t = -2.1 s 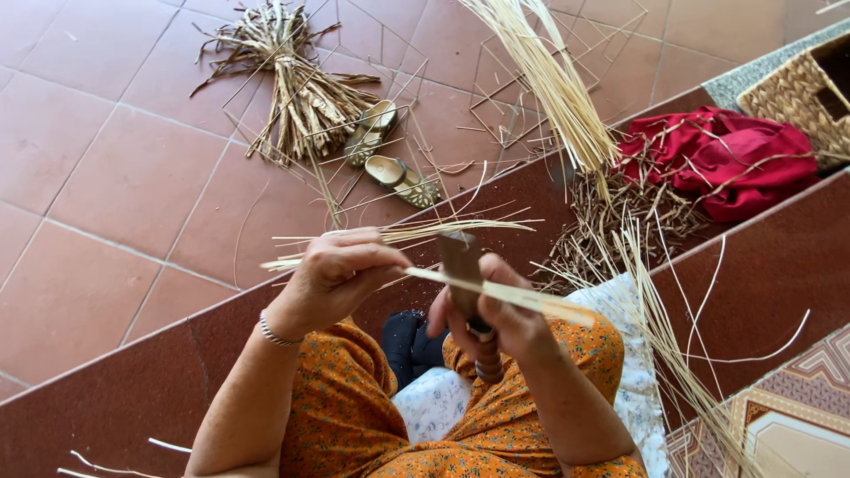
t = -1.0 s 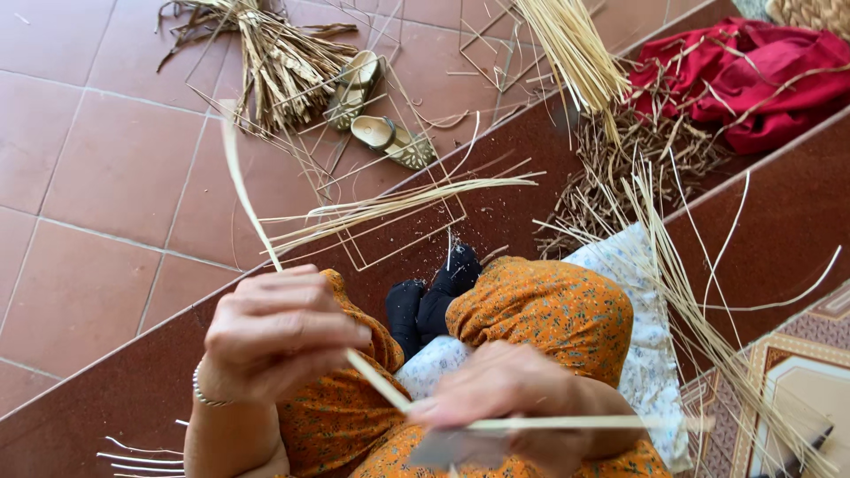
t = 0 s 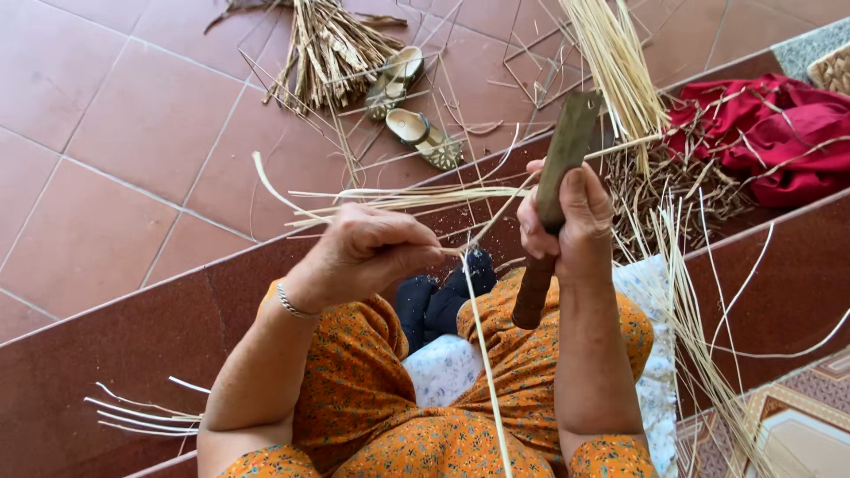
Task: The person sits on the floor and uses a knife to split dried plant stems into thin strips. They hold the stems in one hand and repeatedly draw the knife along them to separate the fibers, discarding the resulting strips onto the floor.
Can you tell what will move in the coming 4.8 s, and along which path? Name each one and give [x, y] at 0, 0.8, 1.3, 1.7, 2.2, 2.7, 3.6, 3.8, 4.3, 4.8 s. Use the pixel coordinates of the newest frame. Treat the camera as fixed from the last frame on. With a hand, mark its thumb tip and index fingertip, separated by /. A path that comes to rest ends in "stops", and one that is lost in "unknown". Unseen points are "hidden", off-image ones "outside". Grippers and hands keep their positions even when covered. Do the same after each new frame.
wooden-handled knife: [552, 210] [503, 261] [514, 233] [515, 202] [515, 198] [530, 202] [492, 236] [497, 239] [521, 310] [562, 425]
long tan plant stem strip: [481, 239] [495, 231] [549, 197] [554, 159] [548, 159] [474, 209] [606, 99] [594, 187] [595, 394] [607, 407]
brownish stem peel strip: hidden hidden hidden hidden hidden hidden [632, 254] [777, 215] hidden hidden
left hand: [438, 263]/[434, 256] [441, 240]/[436, 233] [445, 217]/[442, 208] [451, 208]/[451, 200] [443, 200]/[446, 196] [430, 174]/[434, 169] [463, 188]/[460, 181] [465, 194]/[461, 187] [455, 392]/[453, 381] [411, 390]/[396, 367]
right hand: [577, 172]/[534, 168] [528, 237]/[470, 220] [527, 199]/[493, 198] [522, 163]/[495, 169] [525, 150]/[502, 160] [554, 153]/[509, 147] [482, 204]/[467, 177] [487, 208]/[469, 184] [511, 397]/[464, 391] [554, 373]/[517, 353]

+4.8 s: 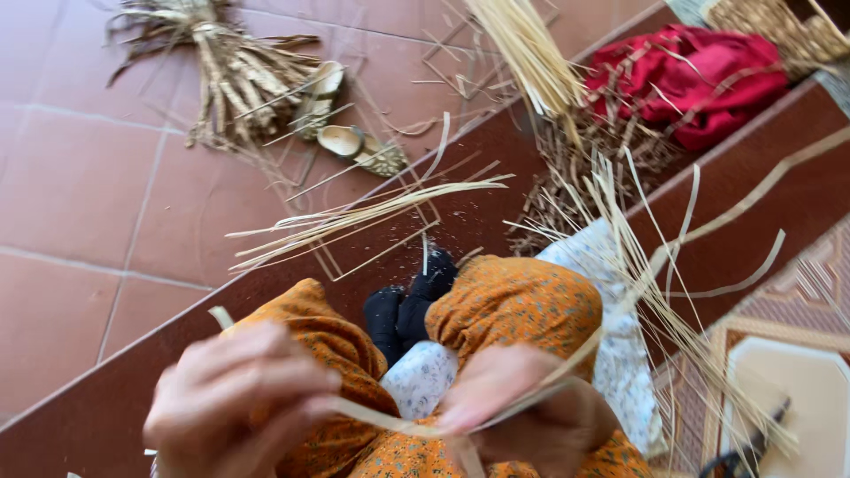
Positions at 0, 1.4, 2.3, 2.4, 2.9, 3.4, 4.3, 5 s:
wooden-handled knife: [511, 409] [474, 189] [481, 196] [477, 197] [446, 226] [432, 241] [441, 232] [479, 208]
long tan plant stem strip: [545, 385] [553, 109] [567, 115] [569, 117] [453, 38] [582, 69] [567, 79] [586, 124]
thin pale plant strip: hidden [433, 370] [345, 414] stops
left hand: [345, 410]/[324, 389] [395, 246]/[397, 232] [373, 194]/[367, 172] [382, 188]/[382, 175] [368, 177]/[381, 176] [397, 210]/[411, 208] [392, 220]/[399, 215] [335, 223]/[342, 220]
right hand: [498, 359]/[461, 345] [463, 146]/[452, 146] [470, 155]/[458, 153] [467, 153]/[451, 149] [430, 205]/[413, 184] [416, 226]/[407, 200] [426, 212]/[424, 197] [471, 182]/[479, 166]

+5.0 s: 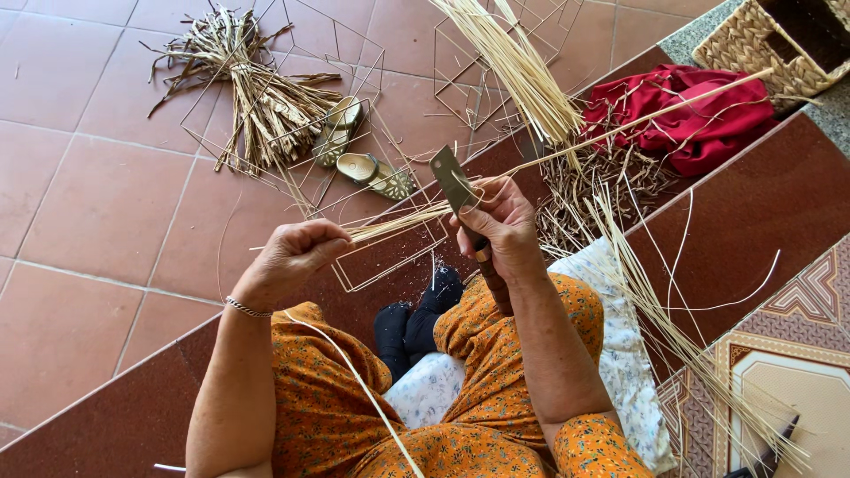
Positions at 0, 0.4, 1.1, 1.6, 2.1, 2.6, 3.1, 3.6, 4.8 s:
wooden-handled knife: [473, 228] [470, 227] [451, 237] [435, 250] [470, 227] [434, 250] [416, 262] [416, 261] [455, 235]
long tan plant stem strip: [564, 150] [526, 167] [454, 195] [439, 203] [430, 209] [422, 208] [427, 213] [424, 215] [408, 214]
left hand: [343, 247]/[349, 245] [336, 240]/[342, 229] [381, 237]/[386, 236] [390, 233]/[389, 226] [365, 238]/[370, 236] [377, 240]/[382, 238] [387, 238]/[393, 230] [386, 236]/[386, 227] [378, 239]/[377, 234]
right hand: [464, 205]/[472, 191] [460, 202]/[466, 190] [439, 218]/[444, 203] [422, 226]/[428, 216] [463, 197]/[467, 181] [423, 230]/[420, 209] [405, 246]/[409, 229] [404, 243]/[406, 226] [444, 211]/[443, 191]

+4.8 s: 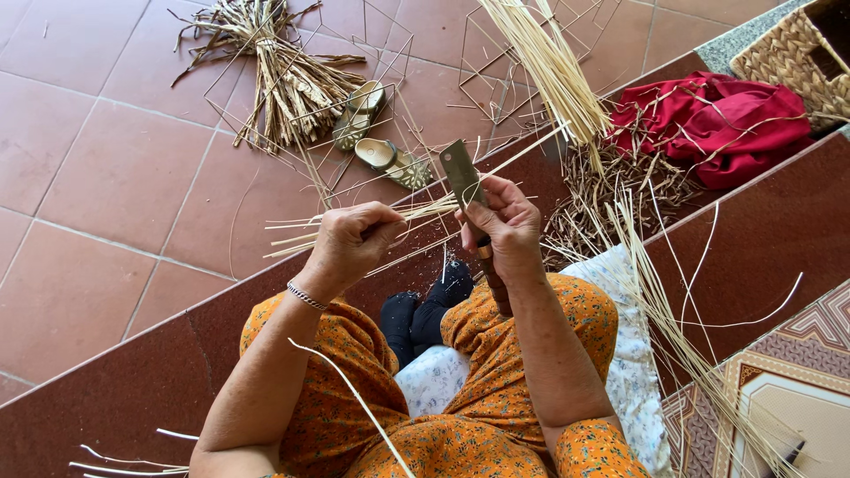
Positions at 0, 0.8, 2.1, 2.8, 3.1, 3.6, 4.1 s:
wooden-handled knife: [478, 228] [525, 213] [498, 226] [454, 251] [489, 232] [442, 252] [518, 217]
long tan plant stem strip: [432, 203] [411, 215] hidden [615, 139] [521, 170] [403, 213] [359, 209]
left hand: [400, 226]/[400, 220] [369, 225]/[371, 220] [335, 158]/[331, 138] [405, 224]/[414, 221] [377, 225]/[385, 221] [399, 220]/[398, 212] [352, 217]/[351, 210]
right hand: [469, 203]/[469, 182] [529, 180]/[531, 158] [496, 183]/[513, 149] [442, 224]/[438, 207] [486, 199]/[484, 183] [437, 222]/[436, 207] [530, 178]/[530, 167]

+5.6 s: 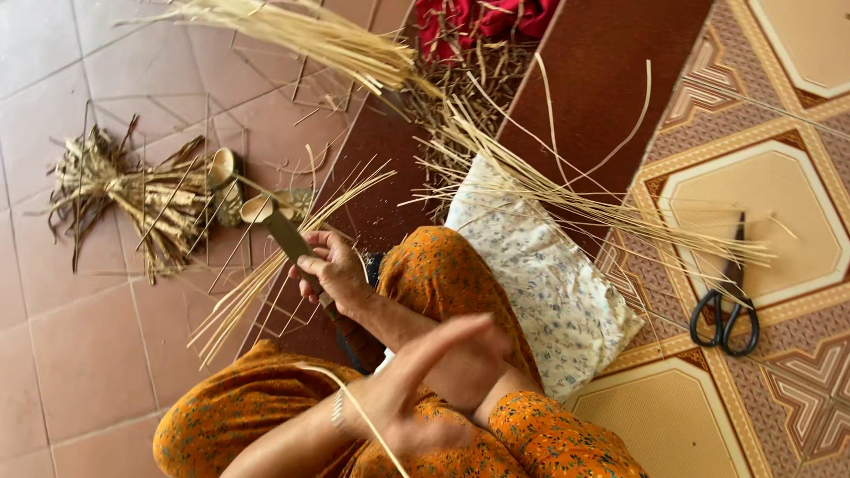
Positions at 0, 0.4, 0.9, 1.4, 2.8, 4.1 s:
wooden-handled knife: [316, 281] [314, 286] [309, 305] [307, 271] [290, 311] [294, 304]
thin pale plant strip: [364, 416] [217, 402] [274, 239] [323, 218] [339, 231] [338, 245]
left hand: [460, 434]/[481, 322] [197, 425]/[254, 411] [157, 318]/[174, 294] [199, 327]/[241, 322] [242, 311]/[240, 306] [240, 330]/[237, 326]
right hand: [301, 259]/[304, 242] [300, 268]/[298, 250] [266, 264]/[233, 241] [276, 247]/[259, 236] [257, 298]/[244, 274] [265, 288]/[262, 280]

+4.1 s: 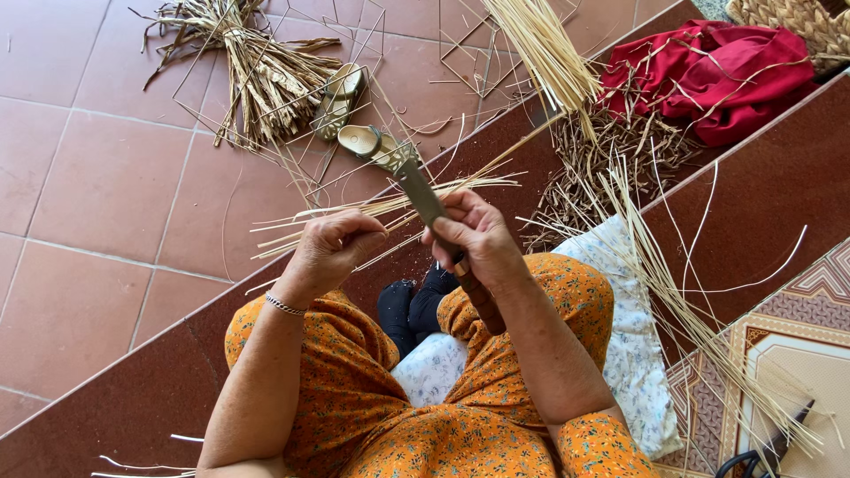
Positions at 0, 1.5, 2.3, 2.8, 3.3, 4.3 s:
wooden-handled knife: [449, 246] [479, 225] [514, 204] [493, 211] [471, 223] [500, 251]
thin pale plant strip: [418, 210] [414, 220] [429, 193] [423, 193] [409, 224] [662, 246]
left hand: [383, 239]/[381, 233] [333, 185]/[341, 193] [362, 226]/[366, 204] [384, 207]/[374, 208] [386, 198]/[383, 198] [515, 221]/[533, 208]
right hand: [435, 218]/[434, 209] [477, 193]/[477, 180] [522, 168]/[518, 151] [493, 179]/[490, 161] [462, 198]/[460, 182] [509, 255]/[486, 201]

